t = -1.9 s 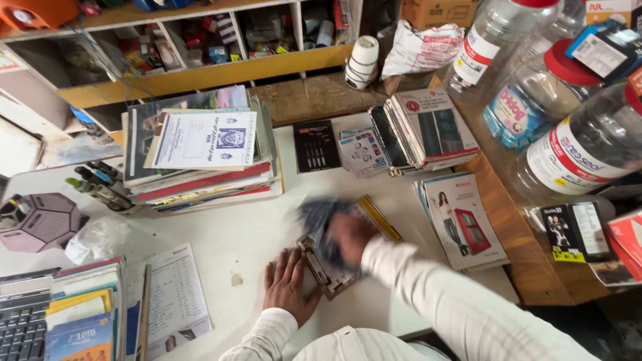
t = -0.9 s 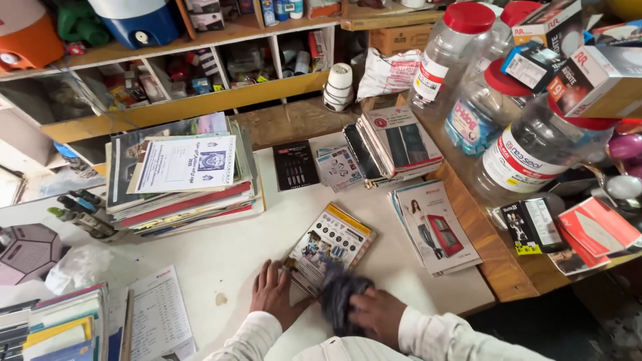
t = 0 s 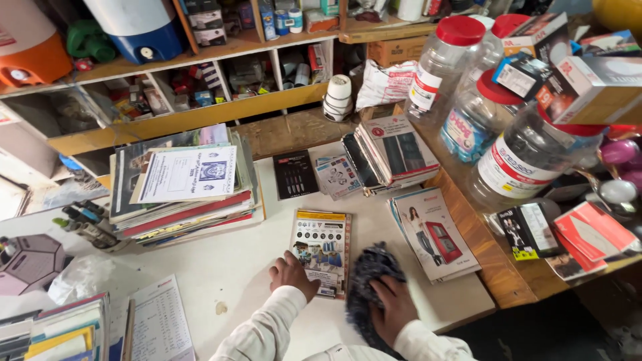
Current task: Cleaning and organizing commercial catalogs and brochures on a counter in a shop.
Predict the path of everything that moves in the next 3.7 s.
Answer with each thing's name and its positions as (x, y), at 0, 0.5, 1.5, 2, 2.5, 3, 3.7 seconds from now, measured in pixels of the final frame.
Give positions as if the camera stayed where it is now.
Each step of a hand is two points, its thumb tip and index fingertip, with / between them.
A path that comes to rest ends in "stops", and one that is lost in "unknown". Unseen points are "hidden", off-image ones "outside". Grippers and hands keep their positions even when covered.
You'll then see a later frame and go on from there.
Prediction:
dark patterned cloth: (371, 291) (406, 269) (317, 286) (358, 296) (386, 263) (284, 262) (335, 303)
clipboard with yellow-edged brochure: (320, 252) (345, 276) (341, 272) (327, 288) (311, 270) (320, 266) (309, 283)
left hand: (319, 284)/(285, 254) (298, 288)/(312, 275) (294, 299)/(290, 270) (305, 278)/(297, 264) (263, 282)/(272, 269) (277, 299)/(267, 278) (267, 291)/(267, 272)
right hand: (375, 307)/(372, 282) (432, 260)/(420, 260) (332, 316)/(317, 303) (372, 320)/(363, 306) (399, 247)/(388, 238) (295, 262)/(293, 260) (355, 328)/(348, 327)

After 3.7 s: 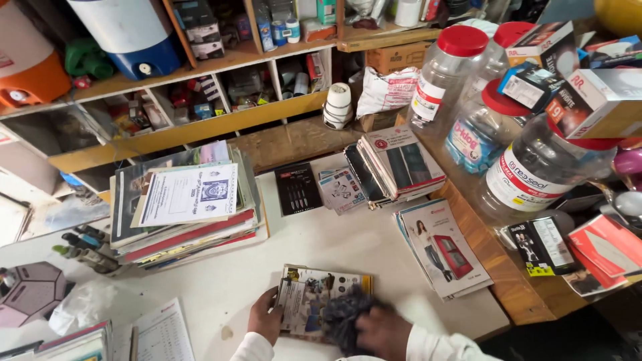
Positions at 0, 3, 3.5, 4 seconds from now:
dark patterned cloth: (349, 321) hidden hidden (369, 286)
clipboard with yellow-edged brochure: (323, 301) (412, 156) stops
white pamphlet with blue print: (190, 195) (201, 179) (205, 177) (199, 194)
left hand: (279, 306)/(278, 286) (238, 189)/(233, 179) (237, 185)/(237, 182) (240, 206)/(236, 206)

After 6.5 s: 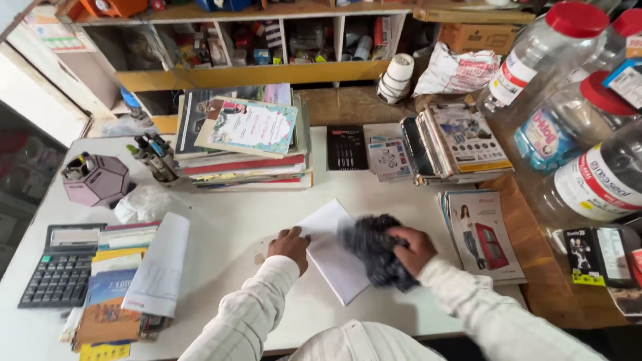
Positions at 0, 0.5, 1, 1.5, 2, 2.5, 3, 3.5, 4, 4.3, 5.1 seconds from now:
dark patterned cloth: (379, 251) (329, 271) (336, 231) (398, 274) (400, 276) (403, 283) (411, 279) (455, 250) (397, 215) (364, 234) (326, 226)
white pamphlet with blue print: (336, 251) (331, 256) (330, 262) (338, 267) (343, 270) (343, 275) (348, 269) (360, 247) (345, 237) (345, 246) (350, 245)
left hand: (300, 253)/(309, 241) (310, 272)/(304, 247) (310, 274)/(289, 246) (314, 232)/(312, 228) (326, 250)/(318, 237) (326, 253)/(316, 239) (330, 245)/(325, 232) (339, 287)/(345, 273) (326, 287)/(332, 278) (331, 297)/(333, 284) (331, 296)/(329, 282)
right hand: (397, 246)/(389, 233) (351, 288)/(332, 275) (349, 245)/(339, 231) (411, 302)/(402, 277) (410, 308)/(401, 282) (412, 312)/(405, 287) (424, 302)/(418, 279) (474, 257)/(470, 243) (405, 218)/(405, 203) (374, 260)/(363, 252) (343, 257)/(333, 238)

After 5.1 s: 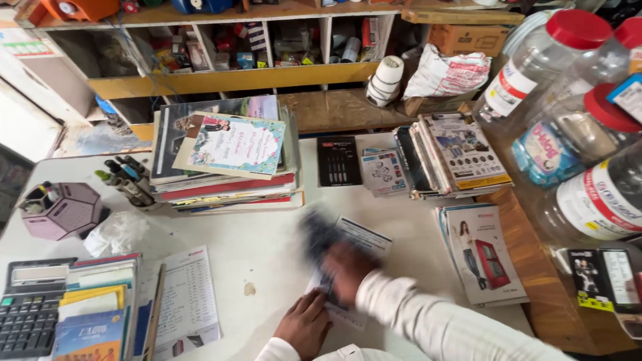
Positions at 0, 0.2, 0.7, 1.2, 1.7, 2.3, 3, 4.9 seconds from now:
dark patterned cloth: (323, 246) (345, 239) (384, 235) (357, 313) (342, 220) (411, 293) (416, 306) hidden
white pamphlet with blue print: (349, 269) (346, 281) (351, 268) (349, 261) (349, 269) (358, 263) (375, 223) (466, 144)
left hand: (329, 325)/(327, 310) (322, 325)/(323, 312) (324, 326)/(326, 304) (322, 324)/(322, 311) (321, 325)/(326, 301) (345, 304)/(315, 265) (357, 191)/(354, 183) (382, 151)/(377, 142)
right hand: (341, 280)/(330, 260) (356, 269)/(341, 263) (384, 262)/(381, 253) (387, 330)/(375, 324) (348, 256)/(339, 245) (413, 331)/(409, 306) (425, 345)/(422, 324) unknown

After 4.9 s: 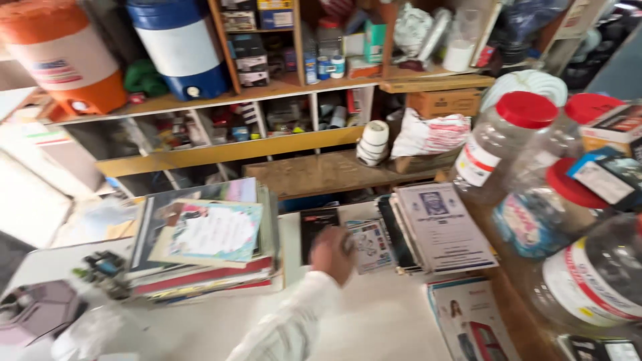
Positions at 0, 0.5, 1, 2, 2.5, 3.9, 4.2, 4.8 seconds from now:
dark patterned cloth: hidden hidden hidden (361, 318) outside outside outside outside
teal floral invitation card: (216, 231) (214, 234) (308, 288) outside outside outside outside outside
left hand: (353, 244)/(347, 235) (234, 270)/(238, 246) (297, 349)/(311, 333) outside outside outside outside/(304, 360) outside

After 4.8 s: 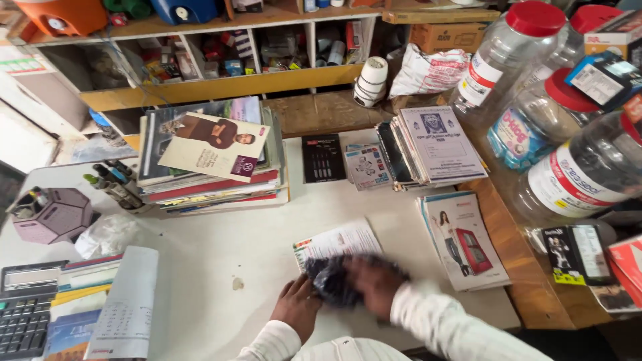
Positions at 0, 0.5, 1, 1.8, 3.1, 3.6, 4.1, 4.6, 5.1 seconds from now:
dark patterned cloth: (346, 280) (319, 246) (353, 241) (364, 304) hidden hidden (387, 282) (346, 300) (355, 228)
teal floral invitation card: (339, 253) (343, 255) (331, 264) (345, 251) (429, 144) (444, 142) stops
cream brochure with man's portrait: (215, 146) (215, 146) (215, 146) (215, 146) (215, 146) (211, 130) (303, 187) (337, 270) (342, 287)
left hand: (316, 306)/(322, 295) (321, 310)/(332, 296) (312, 309)/(324, 291) (323, 284)/(305, 230) (394, 139)/(404, 123) (246, 170)/(243, 154) (234, 180)/(238, 171) (310, 301)/(303, 264) (324, 299)/(304, 276)
right hand: (366, 278)/(354, 267) (329, 254)/(319, 246) (359, 253)/(350, 246) (383, 322)/(369, 311) unknown

